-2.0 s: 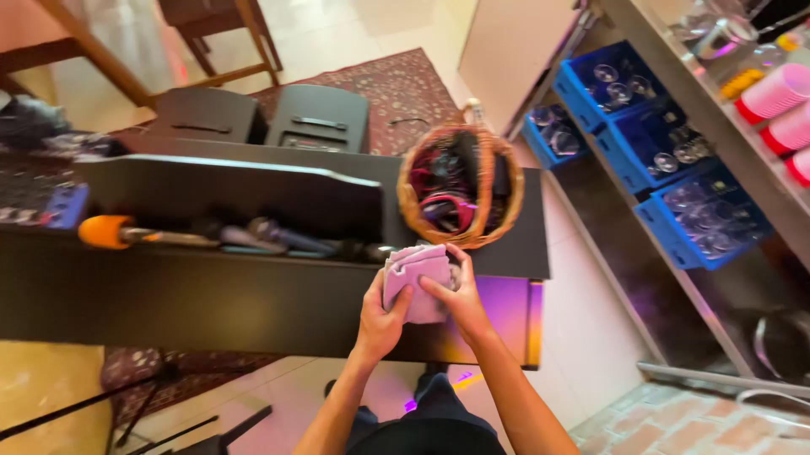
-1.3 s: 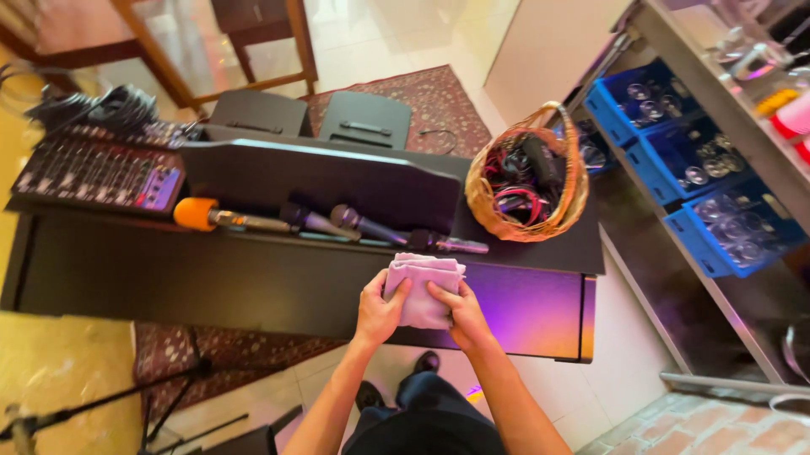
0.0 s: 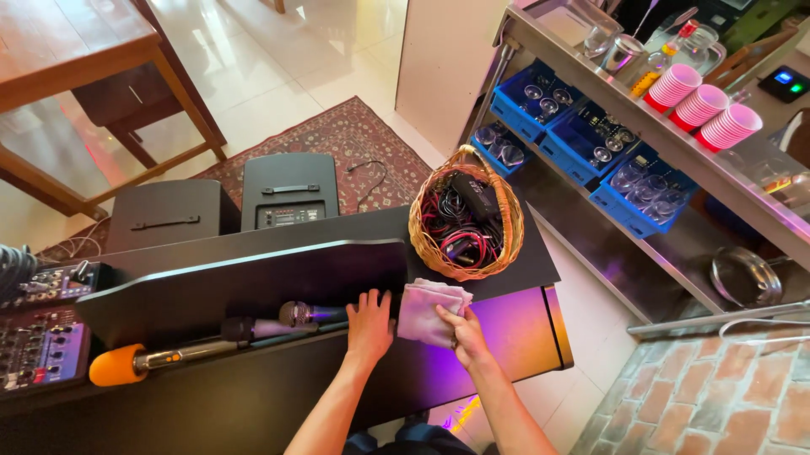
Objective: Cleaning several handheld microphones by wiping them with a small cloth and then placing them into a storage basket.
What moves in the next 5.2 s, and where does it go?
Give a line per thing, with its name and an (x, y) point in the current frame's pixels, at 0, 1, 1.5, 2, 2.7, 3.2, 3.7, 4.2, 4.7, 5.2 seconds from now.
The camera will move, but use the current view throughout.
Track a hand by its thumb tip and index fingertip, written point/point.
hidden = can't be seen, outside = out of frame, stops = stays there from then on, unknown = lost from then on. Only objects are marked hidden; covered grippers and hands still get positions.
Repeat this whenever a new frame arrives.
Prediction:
small lilac cloth: (432, 312) (420, 299) (394, 311) (403, 325) (383, 356) (356, 385) (366, 355) (366, 357) (363, 344) (366, 375)
black-headed microphone: hidden (364, 326) (356, 334) (395, 347) (351, 391) (345, 421) (346, 381) (355, 387) (338, 376) (351, 414)
left hand: (392, 322)/(387, 292) (376, 332)/(366, 299) (363, 323)/(337, 295) (375, 346)/(379, 320) (369, 389)/(360, 380) (371, 446)/(352, 424) (371, 377)/(362, 357) (382, 404)/(373, 390) (362, 374)/(347, 359) (369, 409)/(363, 403)
right hand: (440, 307)/(444, 296) (430, 295)/(435, 280) (433, 301)/(391, 292) (381, 342)/(389, 302) (340, 358)/(376, 329) (328, 411)/(336, 383) (325, 366)/(351, 330) (339, 369)/(348, 353) (316, 366)/(345, 313) (348, 396)/(354, 354)

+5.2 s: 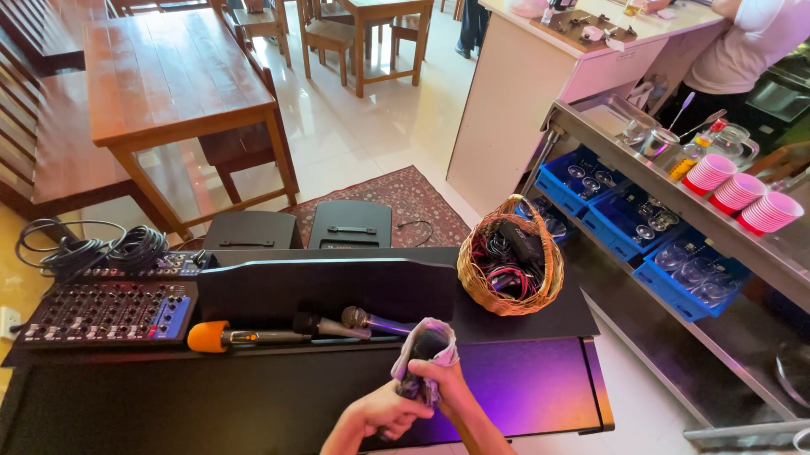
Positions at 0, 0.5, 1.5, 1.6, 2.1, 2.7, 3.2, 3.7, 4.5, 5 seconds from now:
small lilac cloth: (427, 354) (436, 332) (416, 349) (418, 350) (424, 340) (430, 330) (424, 334) (442, 318) (407, 360) (409, 355)
black-headed microphone: (414, 377) (412, 348) (397, 376) (399, 377) (399, 362) (402, 356) (412, 357) (418, 336) (389, 357) (389, 352)
left hand: (422, 400)/(416, 394) (411, 366)/(403, 359) (399, 385)/(392, 377) (408, 399)/(391, 406) (389, 374)/(385, 364) (407, 368)/(395, 362) (429, 388)/(430, 377) (421, 356)/(416, 338) (393, 372)/(394, 338) (392, 342)/(385, 347)
right hand: (411, 367)/(417, 337) (403, 339)/(430, 308) (395, 343)/(407, 343) (395, 347)/(402, 345) (407, 332)/(416, 331) (409, 324)/(415, 318) (395, 353)/(408, 315) (409, 323)/(437, 292) (394, 368)/(392, 327) (396, 379)/(401, 328)

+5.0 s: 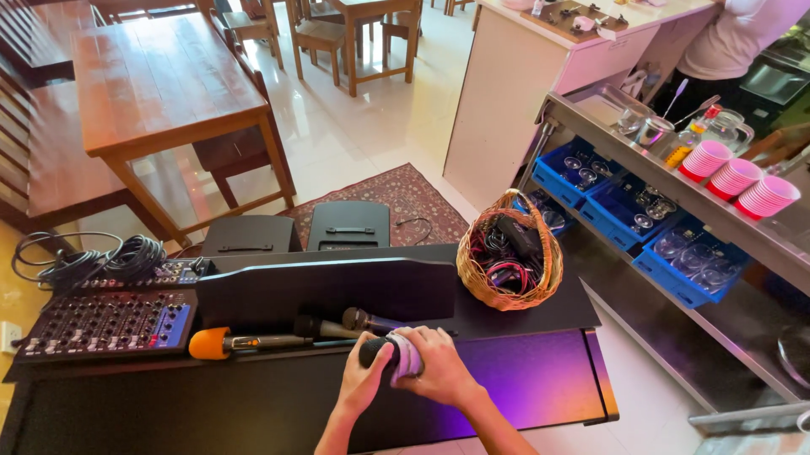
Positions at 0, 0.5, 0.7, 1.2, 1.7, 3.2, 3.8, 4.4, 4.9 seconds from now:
small lilac cloth: (406, 358) (409, 352) (407, 357) (405, 369) (407, 371) stops
black-headed microphone: (386, 355) (394, 352) (393, 353) (392, 367) stops
left hand: (389, 345)/(383, 350) (394, 339)/(384, 350) (397, 340)/(375, 340) (398, 343)/(385, 366) (398, 358)/(387, 350) (401, 358)/(389, 364) (404, 367)/(391, 355) stops
right hand: (394, 382)/(398, 331) (414, 357)/(411, 339) (411, 364)/(409, 342) (411, 382)/(410, 358) (407, 385)/(410, 368) stops

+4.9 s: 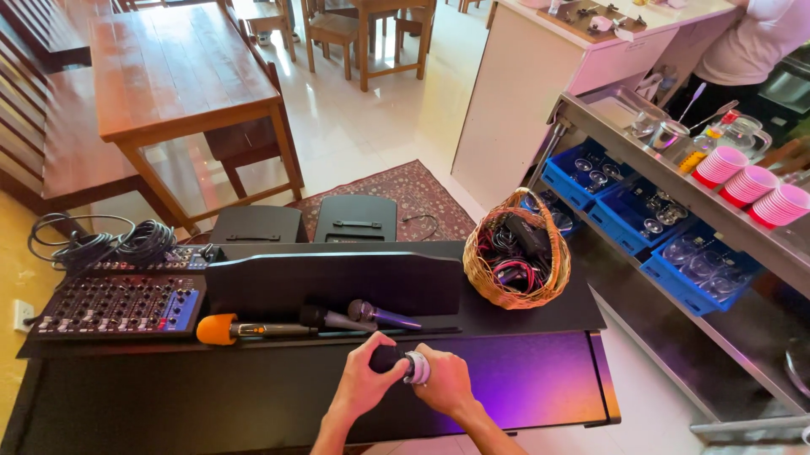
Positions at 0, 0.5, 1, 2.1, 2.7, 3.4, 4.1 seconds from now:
small lilac cloth: (418, 368) (418, 370) (415, 372) (437, 370) (430, 367) (543, 341) (516, 291)
black-headed microphone: (399, 363) (396, 368) (390, 367) (387, 350) (382, 346) (465, 299) (489, 231)
left hand: (406, 362)/(393, 350) (397, 360)/(383, 354) (390, 354)/(376, 363) (354, 336)/(372, 318) (389, 325)/(382, 327) (478, 299)/(458, 280) (501, 233)/(479, 214)
right hand: (413, 374)/(419, 362) (417, 376)/(419, 363) (415, 380)/(420, 365) (431, 346)/(422, 357) (413, 347)/(419, 349) (540, 320)/(535, 321) (508, 275)/(502, 278)

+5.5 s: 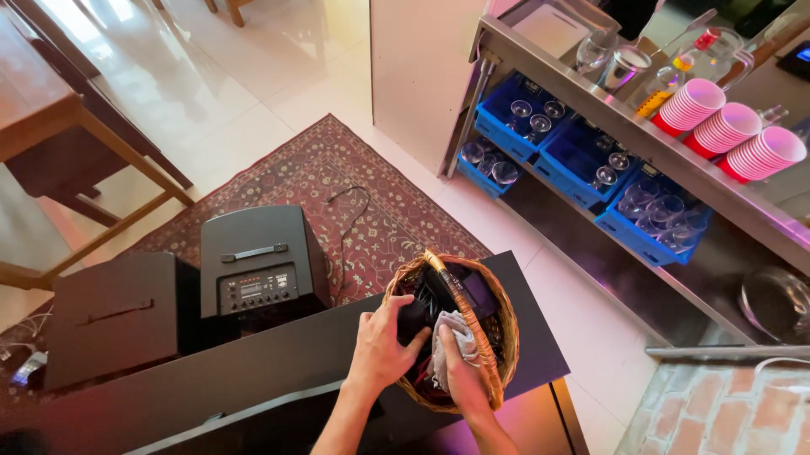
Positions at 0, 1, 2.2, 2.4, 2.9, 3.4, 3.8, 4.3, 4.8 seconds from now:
small lilac cloth: (453, 345) (446, 359) outside outside outside outside outside outside outside
black-headed microphone: (413, 325) (402, 317) (386, 355) stops
left hand: (427, 331)/(410, 299) (411, 339)/(386, 303) outside outside outside outside outside outside outside
right hand: (446, 329)/(442, 318) (432, 346)/(434, 332) outside/(307, 436) outside/(310, 437) outside/(318, 437) outside/(322, 446) outside outside outside

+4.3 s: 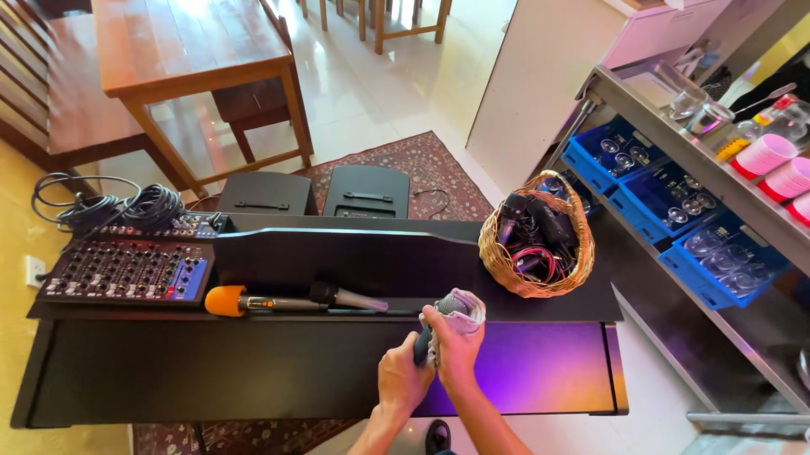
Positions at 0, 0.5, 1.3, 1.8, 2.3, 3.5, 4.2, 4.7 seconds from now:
small lilac cloth: (462, 316) (455, 326) (451, 342) (461, 323) (459, 317) (461, 319) (455, 324) (437, 347)
blue microphone with silver grille: (432, 330) (434, 352) (430, 372) (435, 346) (433, 333) (433, 342) stops
left hand: (433, 351)/(421, 348) (439, 399)/(420, 386) (447, 401)/(422, 398) (445, 373)/(438, 367) (436, 350)/(424, 330) (443, 356)/(435, 354) (437, 358)/(428, 333) (425, 360)/(408, 326)
right hand: (429, 310)/(459, 294) (433, 338)/(442, 303) (433, 353)/(439, 320) (435, 326)/(448, 304) (429, 320)/(453, 299) (430, 323)/(450, 297) (423, 331)/(443, 303) (413, 363)/(416, 335)

